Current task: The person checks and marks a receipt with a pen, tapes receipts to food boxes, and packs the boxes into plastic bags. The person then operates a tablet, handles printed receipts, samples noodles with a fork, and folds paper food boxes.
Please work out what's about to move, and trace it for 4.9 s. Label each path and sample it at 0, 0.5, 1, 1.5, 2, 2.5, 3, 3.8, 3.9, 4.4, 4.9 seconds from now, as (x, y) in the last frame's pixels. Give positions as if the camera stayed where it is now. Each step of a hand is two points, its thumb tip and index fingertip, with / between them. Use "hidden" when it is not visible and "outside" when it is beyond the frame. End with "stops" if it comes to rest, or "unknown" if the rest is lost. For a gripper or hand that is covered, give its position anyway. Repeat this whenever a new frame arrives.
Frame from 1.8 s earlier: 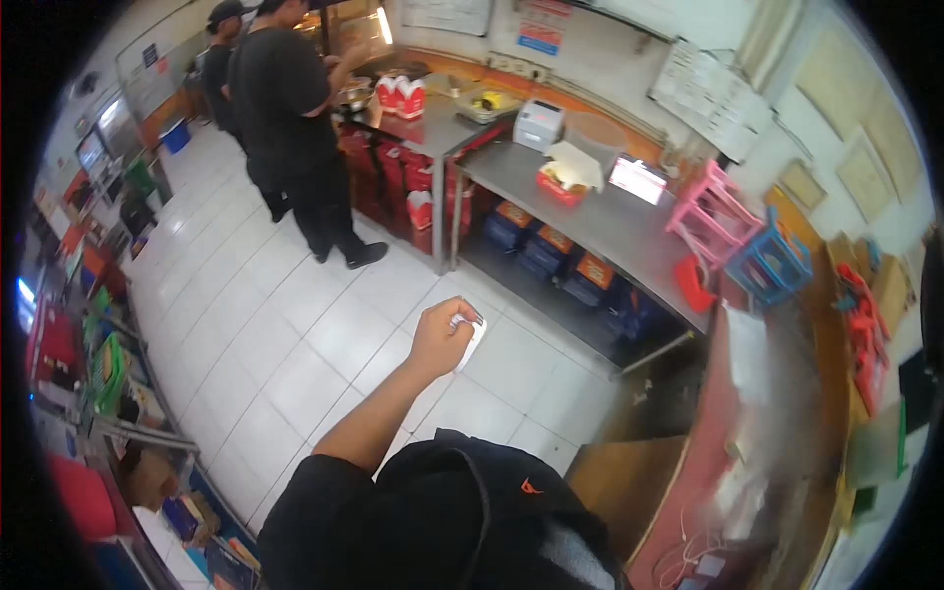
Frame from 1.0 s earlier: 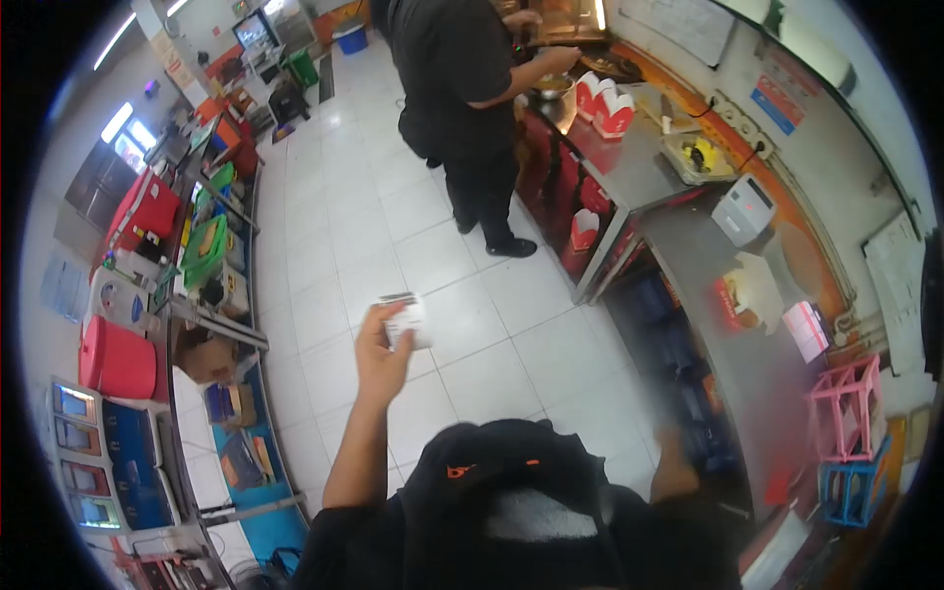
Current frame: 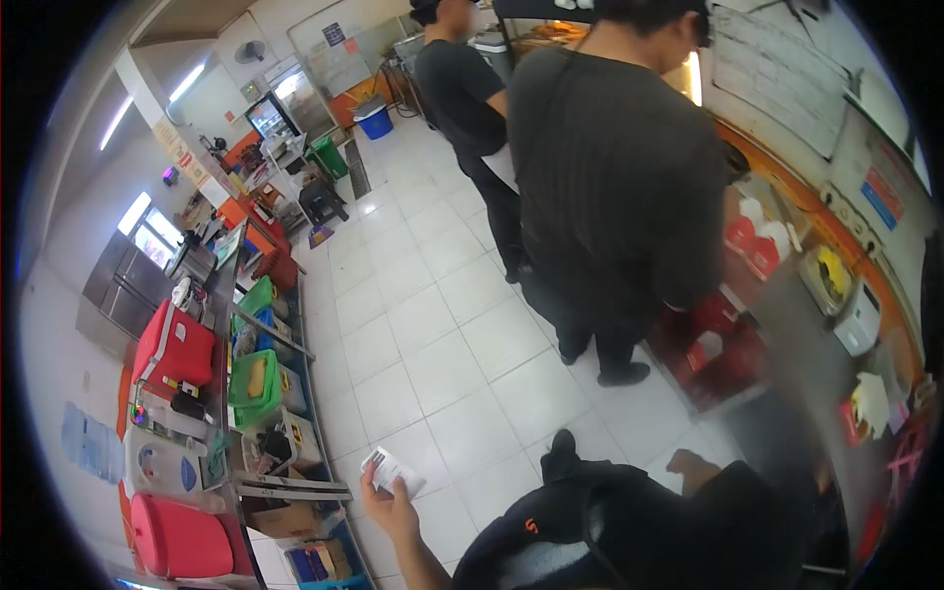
white printed receipt: (392, 472) (372, 302) (471, 136) (549, 3) (571, 5) (584, 4) (585, 5) (561, 8) (561, 8) hidden hidden
left hand: (397, 482)/(371, 463) (371, 299)/(361, 281) (452, 127)/(454, 111) outside outside outside outside (527, 118)/(543, 119) (502, 130)/(515, 130) (464, 380)/(468, 375) (626, 389)/(637, 384)
right hand: (666, 467)/(673, 464) (496, 295)/(493, 287) (493, 213)/(498, 194) (514, 239)/(524, 226) (557, 256)/(588, 274) (577, 307)/(589, 326) (564, 331)/(570, 338) (601, 294)/(609, 315) (563, 321)/(568, 342) (401, 544)/(392, 568) (654, 546)/(676, 554)

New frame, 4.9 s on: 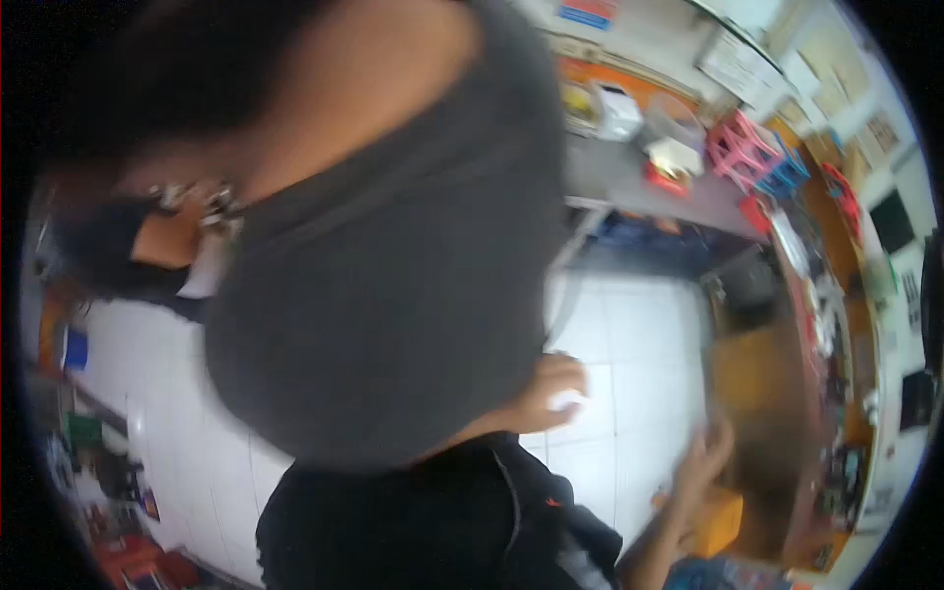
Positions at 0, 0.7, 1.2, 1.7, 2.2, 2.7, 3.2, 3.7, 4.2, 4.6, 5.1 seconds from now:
flat meal box with rice and chicken: (671, 165) (671, 165) (671, 165) (671, 165) (706, 191) (712, 190) (706, 174) stops
left hand: (575, 407)/(580, 395) (657, 286)/(660, 272) (720, 236)/(717, 229) (647, 170)/(641, 172) (688, 199)/(678, 197) (694, 192)/(688, 195) (693, 225)/(685, 225) (630, 405)/(623, 415) (649, 439)/(649, 447) (572, 349)/(558, 357) (508, 334)/(497, 347)
right hand: (696, 435)/(714, 421) (653, 474)/(657, 474) (722, 329)/(721, 328) (725, 306)/(726, 306) (730, 217)/(728, 216) (719, 207)/(716, 209) (724, 223)/(723, 222) (677, 242)/(674, 237) (645, 280)/(641, 274) (629, 271)/(629, 267) (617, 249)/(616, 246)

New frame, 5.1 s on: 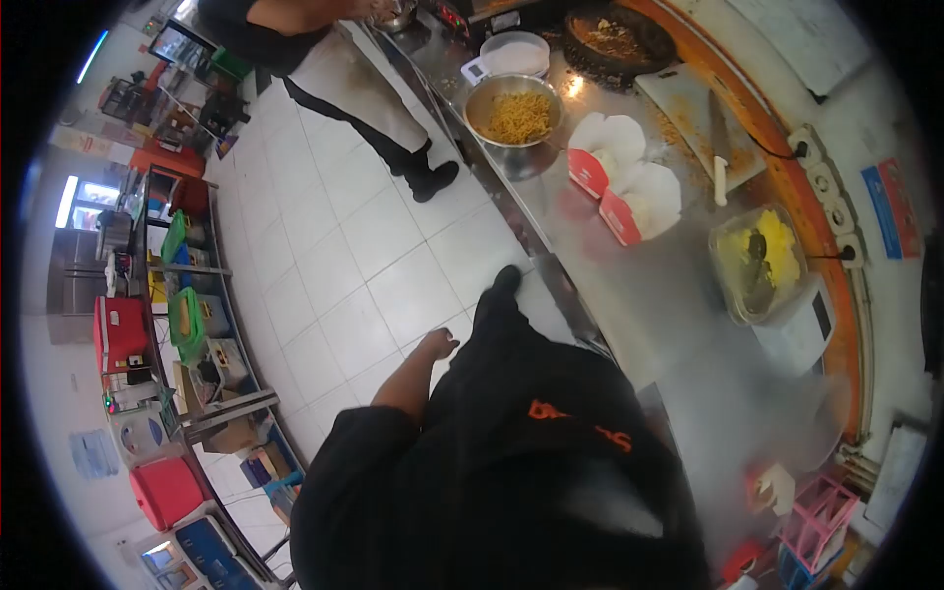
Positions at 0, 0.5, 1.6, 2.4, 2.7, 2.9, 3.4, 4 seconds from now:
metal fork: hidden (580, 205) (584, 182) (609, 144) (631, 139) (645, 117) (690, 59) hidden
left hand: (459, 344)/(448, 339) (479, 242)/(472, 242) (459, 226)/(452, 229) (478, 203)/(469, 216) (459, 229)/(449, 241) (450, 236)/(441, 246) (442, 225)/(436, 235) (435, 234)/(425, 241)
right hand: (636, 416)/(642, 413) (647, 424)/(652, 428) (553, 101)/(555, 100) (572, 54)/(572, 57) (608, 45)/(601, 47) (621, 30)/(613, 29) outside outside

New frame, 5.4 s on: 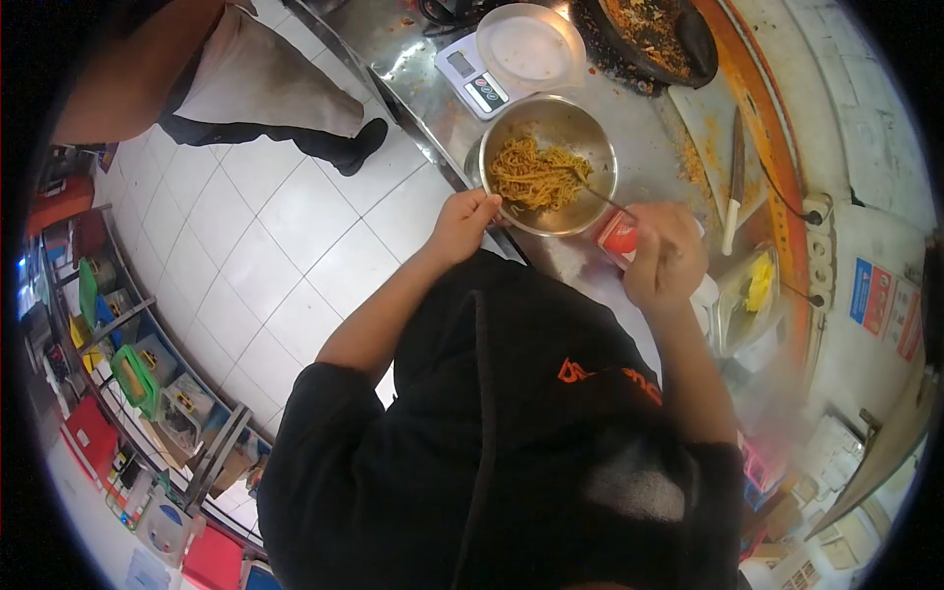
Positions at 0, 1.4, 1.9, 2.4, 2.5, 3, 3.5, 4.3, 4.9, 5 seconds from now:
metal fork: (597, 195) (849, 130) hidden (683, 352) (635, 337) (691, 319) (737, 303) (749, 411) hidden hidden
small portion of noodles: hidden (769, 103) (872, 128) (634, 177) (600, 162) (560, 139) (615, 218) (624, 228) hidden hidden
left hand: (498, 196)/(503, 215) (410, 166)/(439, 178) (531, 44)/(631, 53) (526, 53)/(683, 40) (514, 45)/(666, 20) (466, 32)/outside (558, 85)/(687, 65) (597, 138)/(693, 143) unknown
right hand: (632, 223)/(627, 211) (860, 188)/(859, 178) unknown

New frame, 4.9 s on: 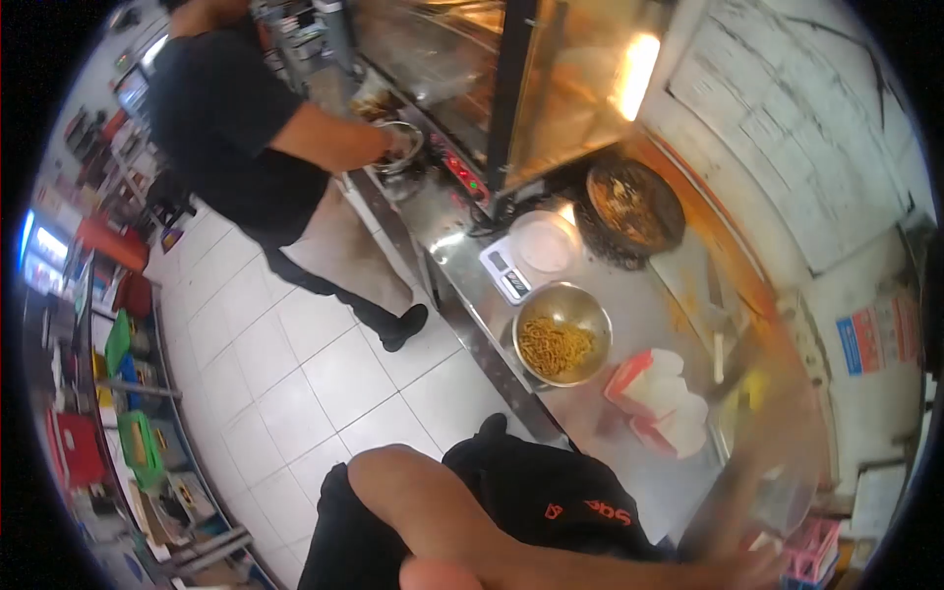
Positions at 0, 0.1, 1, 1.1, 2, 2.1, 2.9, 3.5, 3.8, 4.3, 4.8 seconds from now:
left hand: (401, 413)/(756, 462) (338, 555)/(765, 550) outside outside (297, 558)/(290, 550) (313, 567)/(303, 560) outside outside outside outside outside
right hand: (799, 391)/(801, 379) (776, 377)/(777, 367) (571, 414)/(567, 392) (572, 418)/(569, 393) (460, 559)/(465, 540) (476, 571)/(487, 560) outside outside outside outside outside

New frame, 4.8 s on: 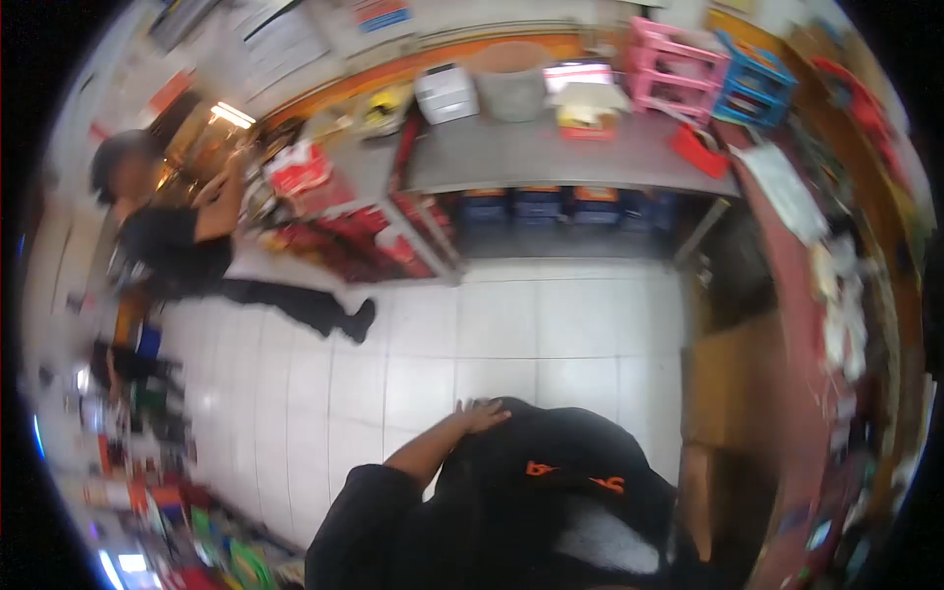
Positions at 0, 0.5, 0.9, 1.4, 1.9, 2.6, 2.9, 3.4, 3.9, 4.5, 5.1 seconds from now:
red and white paper carton: (286, 171) (286, 171) (286, 171) (286, 171) (286, 171) (286, 171) (286, 171) (286, 171) (286, 171) (277, 180) (298, 195)
left hand: (512, 420)/(504, 397) (470, 336)/(466, 327) (421, 346)/(402, 329) (445, 256)/(463, 275) (415, 295)/(428, 313) (337, 217)/(358, 229) (321, 236)/(338, 240) (313, 207)/(299, 208) (302, 181)/(278, 187) (293, 181)/(275, 192) (315, 193)/(298, 200)
right hand: (683, 446)/(683, 447) (616, 330)/(617, 324) (596, 296)/(597, 293) (481, 158)/(478, 158) (457, 162)/(453, 154) (442, 188)/(458, 157) unknown

